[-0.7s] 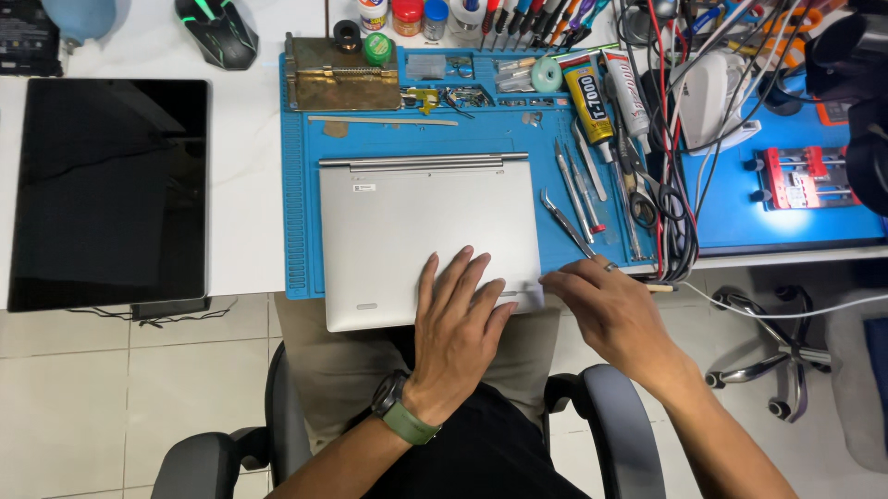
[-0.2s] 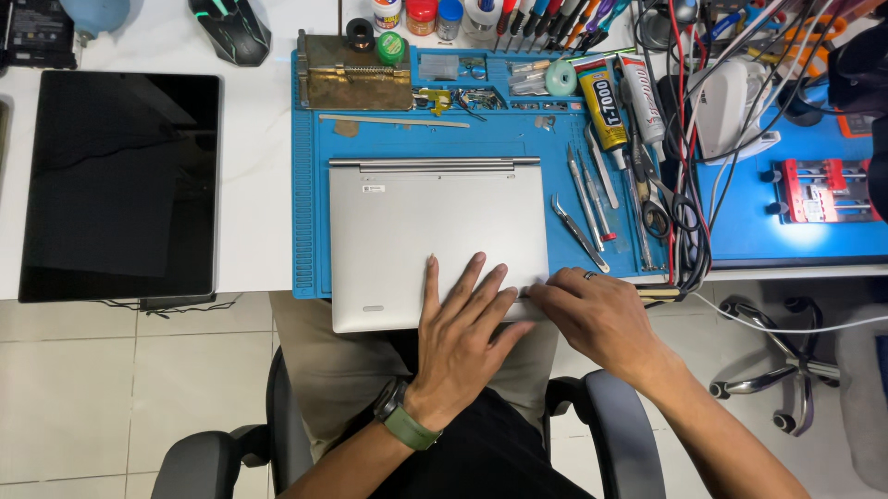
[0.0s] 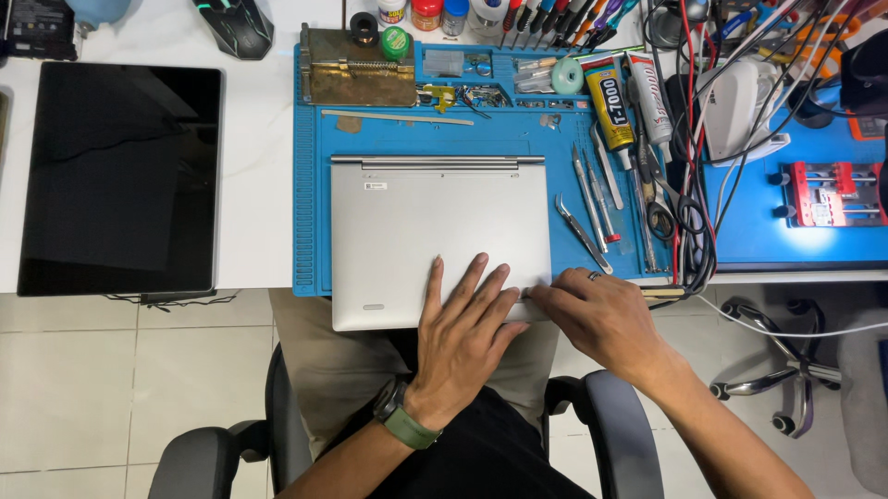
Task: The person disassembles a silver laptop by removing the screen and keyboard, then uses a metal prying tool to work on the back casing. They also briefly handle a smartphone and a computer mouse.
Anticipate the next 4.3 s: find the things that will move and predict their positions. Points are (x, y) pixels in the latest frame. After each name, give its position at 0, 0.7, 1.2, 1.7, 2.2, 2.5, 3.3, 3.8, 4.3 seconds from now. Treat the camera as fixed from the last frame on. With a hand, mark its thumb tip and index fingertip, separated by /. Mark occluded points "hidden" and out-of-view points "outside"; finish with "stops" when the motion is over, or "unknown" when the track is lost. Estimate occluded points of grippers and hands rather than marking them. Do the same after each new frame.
pale yellow utility knife: (663, 292) (657, 266) (663, 270) (660, 275) (681, 316) (681, 316) hidden hidden hidden
left hand: (530, 325)/(518, 300) (534, 330)/(516, 295) (527, 326)/(517, 295) (534, 325)/(516, 298) (520, 305)/(521, 298) stops
right hand: (549, 305)/(539, 301) (542, 309)/(536, 307) (550, 305)/(540, 308) (542, 308)/(532, 309) (555, 317)/(547, 326) (549, 313)/(545, 315) (539, 312)/(535, 312) (551, 300)/(546, 293) (544, 303)/(541, 292)

